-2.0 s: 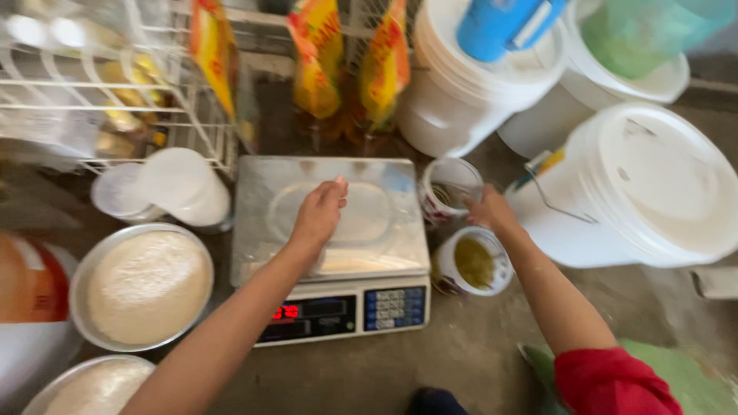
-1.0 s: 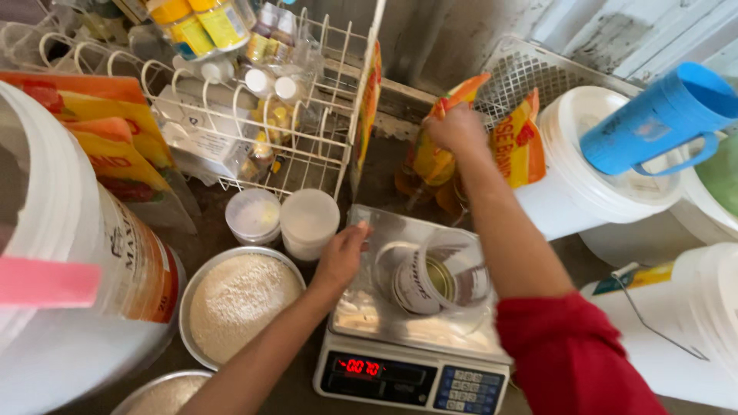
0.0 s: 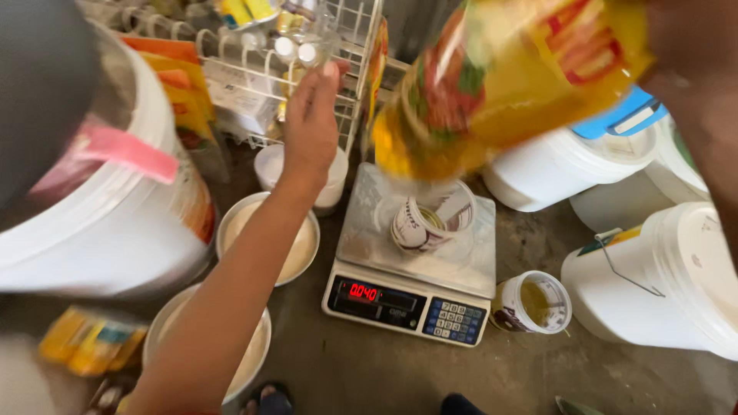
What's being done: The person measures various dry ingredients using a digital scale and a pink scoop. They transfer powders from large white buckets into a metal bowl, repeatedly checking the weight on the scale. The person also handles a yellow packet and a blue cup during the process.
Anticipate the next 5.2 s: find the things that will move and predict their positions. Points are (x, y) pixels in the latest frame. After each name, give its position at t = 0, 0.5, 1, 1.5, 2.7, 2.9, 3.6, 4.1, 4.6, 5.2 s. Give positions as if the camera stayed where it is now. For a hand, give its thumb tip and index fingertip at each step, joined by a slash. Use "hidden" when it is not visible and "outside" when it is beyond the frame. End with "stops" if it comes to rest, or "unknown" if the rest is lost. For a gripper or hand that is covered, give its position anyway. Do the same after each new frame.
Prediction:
yellow Rose Brand oil pouch: (502, 92) (343, 349) (330, 368) (328, 378) (328, 378) (332, 376) (327, 385) (330, 391) (325, 387) (331, 389)
black-handled scissors: hidden hidden outside outside (363, 321) (315, 309) (334, 344) (341, 360) (337, 351) (298, 360)
left hand: (330, 74)/(348, 76) (322, 250)/(292, 266) (305, 286)/(278, 293) (181, 283)/(163, 295) (246, 309)/(253, 295) (289, 338)/(291, 321) (267, 341)/(270, 334) (275, 347)/(278, 339) (278, 346)/(282, 338) (275, 346)/(274, 337)
right hand: outside (350, 322)/(363, 311) (374, 347)/(372, 320) outside (393, 347)/(397, 330) (356, 328)/(363, 310) (366, 374)/(392, 304) (349, 394)/(383, 333) (351, 366)/(372, 323) (308, 376)/(339, 325)

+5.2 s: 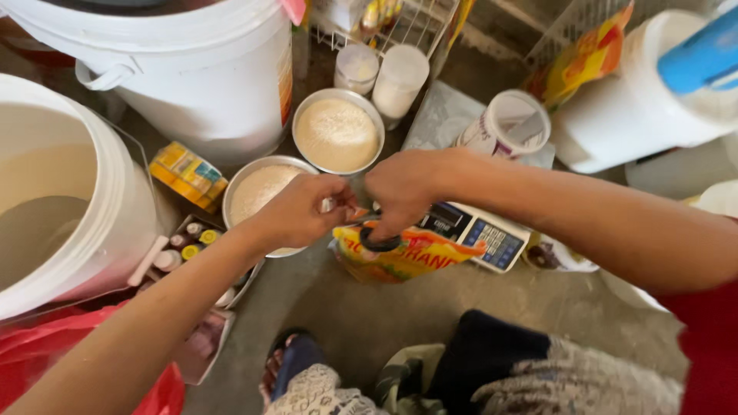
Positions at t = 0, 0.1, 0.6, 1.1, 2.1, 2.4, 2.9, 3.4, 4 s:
yellow Rose Brand oil pouch: (400, 254) (401, 251) (401, 249) (401, 249) (376, 250) (390, 254) (538, 238) (566, 238) (587, 233)
black-handled scissors: (371, 228) (371, 222) (375, 194) (303, 225) (224, 320) (224, 320) hidden hidden hidden
small orange pouch corner: hidden hidden (333, 154) (176, 134) hidden hidden hidden hidden hidden
left hand: (351, 215)/(351, 208) (352, 209)/(350, 203) (327, 156)/(325, 151) (162, 140)/(164, 134) (255, 206)/(264, 207) (316, 198)/(321, 211) (475, 183)/(502, 201) (511, 197)/(558, 214) (534, 190)/(573, 212)
right hand: (379, 242)/(409, 210) (372, 249)/(402, 215) (385, 215)/(412, 182) (315, 232)/(334, 218) (402, 259)/(415, 222) (399, 264)/(408, 262) (564, 215)/(552, 205) (570, 154)/(554, 150) (574, 131)/(573, 134)

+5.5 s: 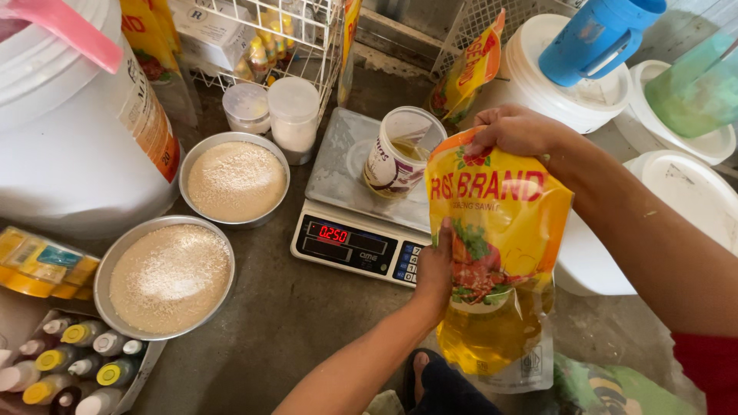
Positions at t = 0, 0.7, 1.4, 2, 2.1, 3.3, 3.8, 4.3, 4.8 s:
yellow Rose Brand oil pouch: (492, 251) (493, 255) (495, 250) (497, 248) (497, 248) (499, 249) (499, 248) (579, 131) (451, 0)
left hand: (445, 221)/(466, 262) (446, 224)/(460, 262) (449, 221)/(460, 260) (450, 217)/(460, 259) (450, 218)/(463, 256) (452, 217)/(467, 253) (448, 217)/(458, 255) (478, 105)/(485, 107) (390, 6)/(393, 27)
right hand: (468, 150)/(482, 145) (476, 156)/(492, 154) (471, 151)/(490, 145) (473, 145)/(492, 141) (473, 146)/(491, 141) (471, 142)/(490, 137) (476, 143)/(494, 139) (649, 46)/(657, 54) outside

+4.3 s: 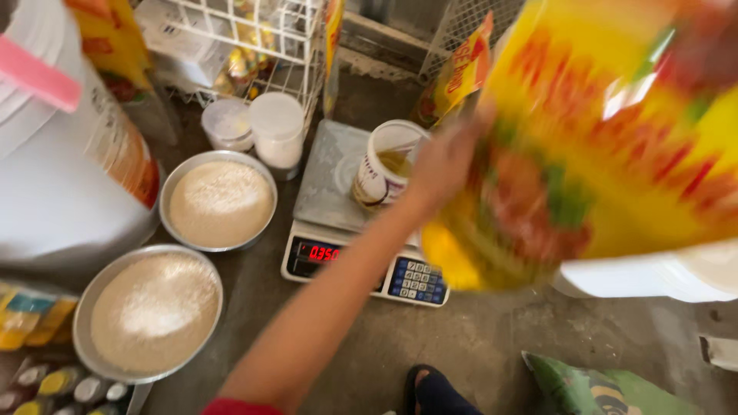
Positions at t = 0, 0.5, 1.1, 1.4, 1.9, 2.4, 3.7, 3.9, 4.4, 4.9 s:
white plastic tub with purple label: (386, 165) (386, 165) (386, 165) (386, 165) (386, 165) (386, 165) (386, 165) (386, 165) (386, 165) (412, 167)
yellow Rose Brand oil pouch: (577, 150) (437, 11) (406, 66) stops
blue plastic mug: (586, 46) (586, 46) (586, 46) (576, 31) (468, 101) (487, 136) (500, 120) (551, 60) (584, 23) (585, 23)
left hand: (470, 119)/(477, 117) (374, 14)/(378, 35) (379, 31)/(385, 59) (378, 27)/(379, 55) (346, 70)/(357, 97) (366, 95)/(369, 123) (373, 87)/(374, 115) (394, 81)/(398, 97) (368, 96)/(374, 110) (412, 103)/(412, 121)
right hand: (648, 59)/(656, 67) outside outside/(653, 9) (605, 14)/(601, 30) (488, 113)/(497, 118) (467, 158)/(484, 158) (523, 113)/(527, 126) (610, 33)/(604, 56) (592, 25)/(598, 33) (447, 172)/(441, 161)

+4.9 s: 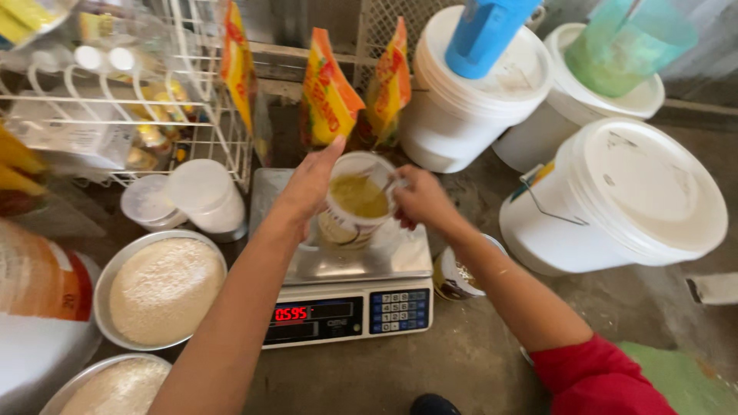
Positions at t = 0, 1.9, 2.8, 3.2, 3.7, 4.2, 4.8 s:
white plastic tub with purple label: (357, 199) (465, 200) stops
yellow Rose Brand oil pouch: (326, 95) (326, 95) (324, 76) (306, 87) (287, 67) stops
yellow Rose Brand oil pouch: (389, 86) (389, 86) (389, 86) (389, 86) (391, 88) (360, 69) (377, 62)
gray basin with pink spoon: hidden hidden (356, 238) (349, 226) (361, 226) (351, 213) (356, 194)
left hand: (337, 138)/(348, 150) outside (249, 255)/(229, 256) (278, 273)/(259, 283) (277, 270)/(257, 282) (263, 229)/(247, 238) (256, 167)/(238, 180)
right hand: (398, 190)/(390, 178) outside (354, 98)/(371, 76) (315, 55)/(315, 51) (387, 44)/(409, 36) (371, 48)/(373, 43) (434, 53)/(438, 68)

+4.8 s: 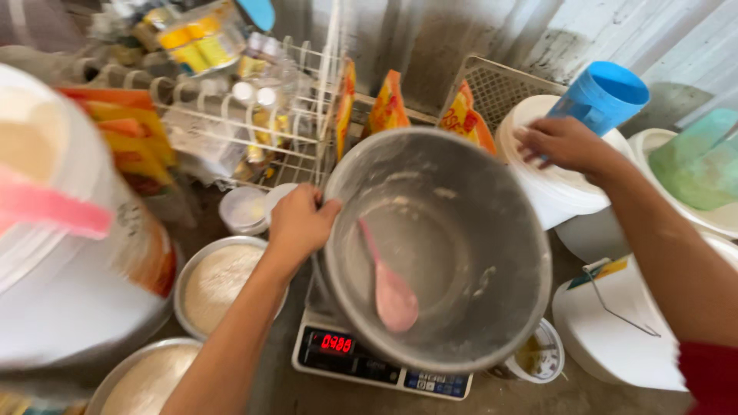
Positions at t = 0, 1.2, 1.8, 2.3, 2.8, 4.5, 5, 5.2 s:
gray basin with pink spoon: (434, 248) hidden hidden outside outside outside hidden hidden
pink plastic scoop: (40, 207) (40, 207) (40, 207) (40, 207) (15, 197) (43, 106) (444, 202) (445, 202)
right hand: (520, 131)/(519, 144) (469, 408)/(446, 400) (495, 414)/(455, 371) (203, 174)/(187, 135) (61, 192)/(52, 176) (124, 58)/(132, 55) (442, 235)/(441, 221) (437, 260)/(431, 248)

